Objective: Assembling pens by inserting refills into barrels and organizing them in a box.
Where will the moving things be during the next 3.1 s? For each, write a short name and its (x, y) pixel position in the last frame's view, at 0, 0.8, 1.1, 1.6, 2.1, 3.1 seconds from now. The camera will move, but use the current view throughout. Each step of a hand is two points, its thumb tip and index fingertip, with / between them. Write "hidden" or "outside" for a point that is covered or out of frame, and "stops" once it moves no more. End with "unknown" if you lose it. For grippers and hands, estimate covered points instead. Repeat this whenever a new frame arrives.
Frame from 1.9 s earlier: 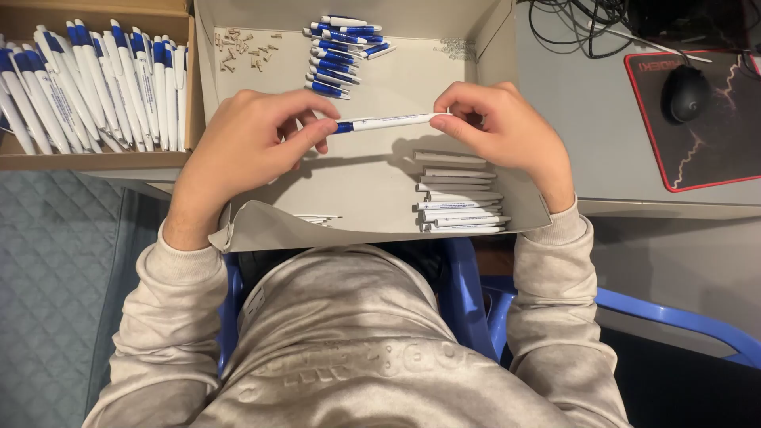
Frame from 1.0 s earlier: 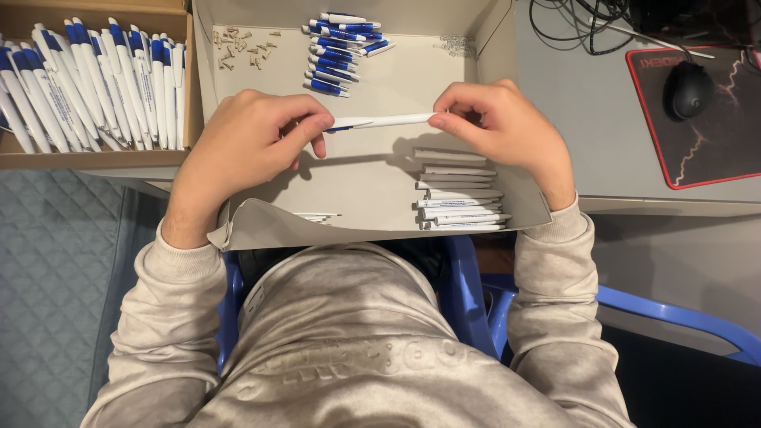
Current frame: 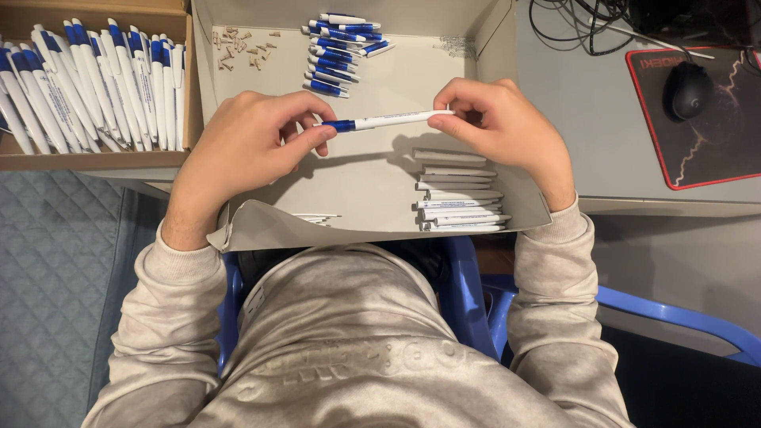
blue pen top with white clip: (339, 125) (339, 125) (341, 122) (335, 124) (336, 125) (328, 107)
left hand: (329, 133)/(331, 129) (330, 132)/(329, 129) (329, 130)/(330, 139) (328, 132)/(332, 126) (329, 132)/(332, 130) (319, 116)/(328, 106)

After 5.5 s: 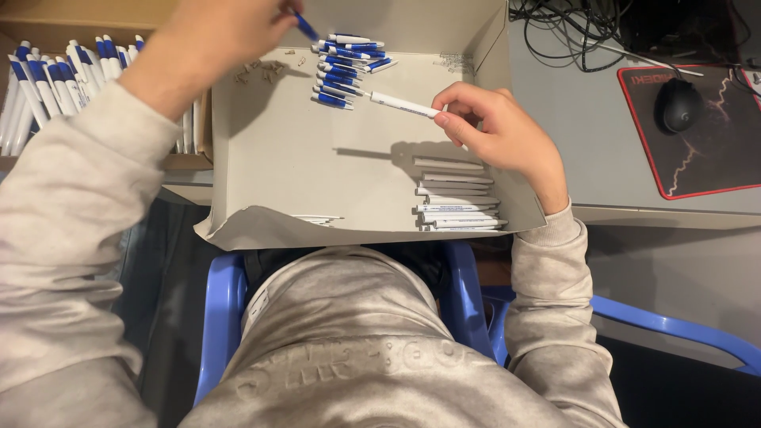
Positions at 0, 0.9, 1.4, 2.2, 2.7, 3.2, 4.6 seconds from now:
white pen barrel: (411, 107) (410, 112) (409, 113) (411, 132) (417, 146) (425, 157) (442, 159)
thin white ink refill: (364, 94) (365, 101) (365, 105) hidden hidden (377, 153) (303, 212)
left hand: (292, 17)/(294, 17) (325, 52)/(317, 51) (335, 79)/(334, 69) (354, 128)/(354, 132) (369, 138)/(370, 134) (353, 147)/(355, 144) (270, 186)/(273, 190)
right hand: (439, 118)/(440, 123) (437, 122)/(436, 126) (437, 122)/(437, 125) (444, 131)/(439, 133) (417, 155)/(408, 143) (410, 159)/(401, 151) (431, 167)/(422, 158)

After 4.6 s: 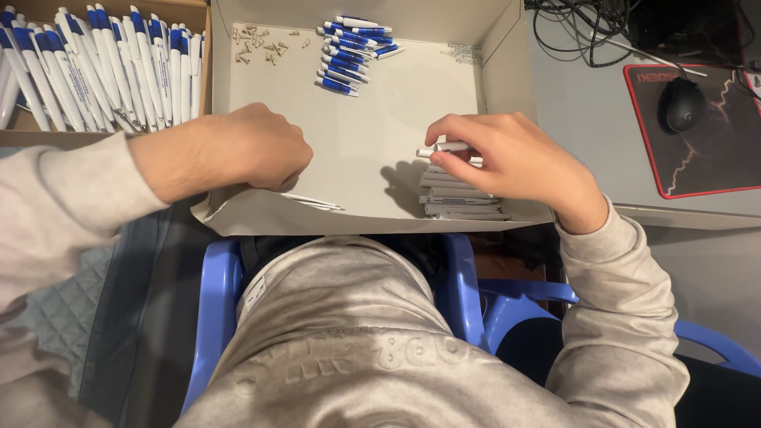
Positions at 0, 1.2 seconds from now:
white pen barrel: (452, 147) (436, 150)
left hand: (270, 169)/(272, 174) (398, 163)/(361, 154)
right hand: (440, 155)/(431, 146) (425, 163)/(411, 147)

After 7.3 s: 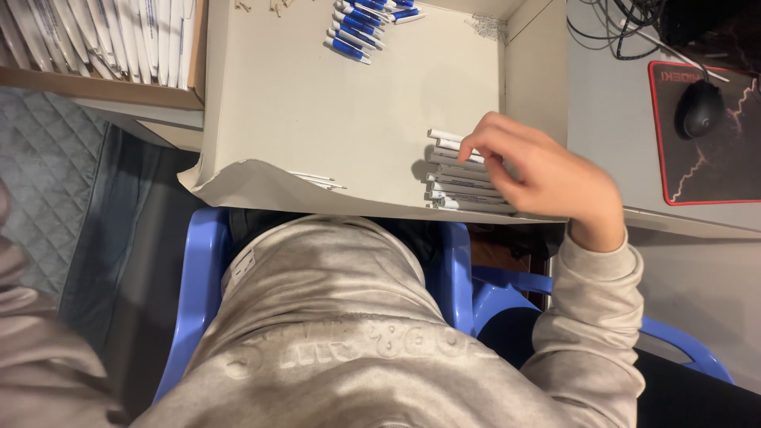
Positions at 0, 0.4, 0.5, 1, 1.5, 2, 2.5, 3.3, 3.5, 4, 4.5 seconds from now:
white pen with blue top: hidden (363, 36) (372, 55) (380, 87) (379, 96) (388, 98) (400, 106) (396, 117) stops
right hand: (495, 161)/(461, 160) (497, 123)/(460, 117) (496, 111)/(455, 97) (483, 123)/(430, 103) (474, 121)/(425, 107) (441, 148)/(423, 128) (445, 139)/(440, 141) (447, 130)/(445, 136) (446, 130)/(444, 134) (445, 135)/(448, 143) (445, 129)/(445, 142)

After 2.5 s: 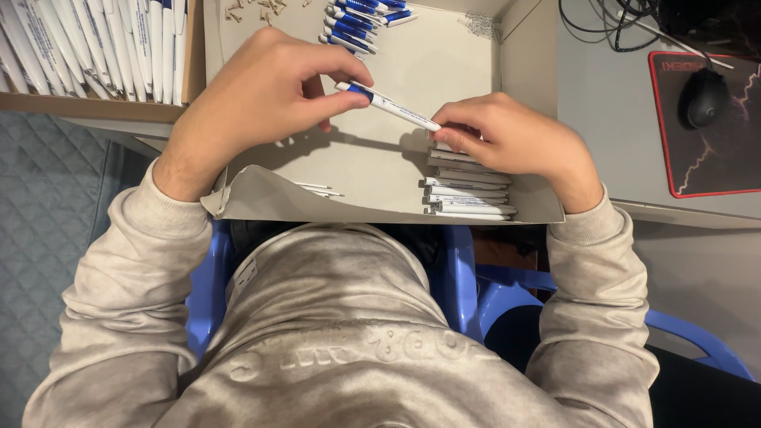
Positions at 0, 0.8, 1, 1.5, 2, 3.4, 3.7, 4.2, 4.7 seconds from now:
left hand: (365, 99)/(364, 97) (352, 125)/(348, 102) (351, 124)/(348, 102) (357, 118)/(346, 119) (357, 127)/(352, 105) (357, 116)/(349, 110) (357, 112)/(345, 117) (354, 123)/(353, 99) (360, 117)/(352, 113)

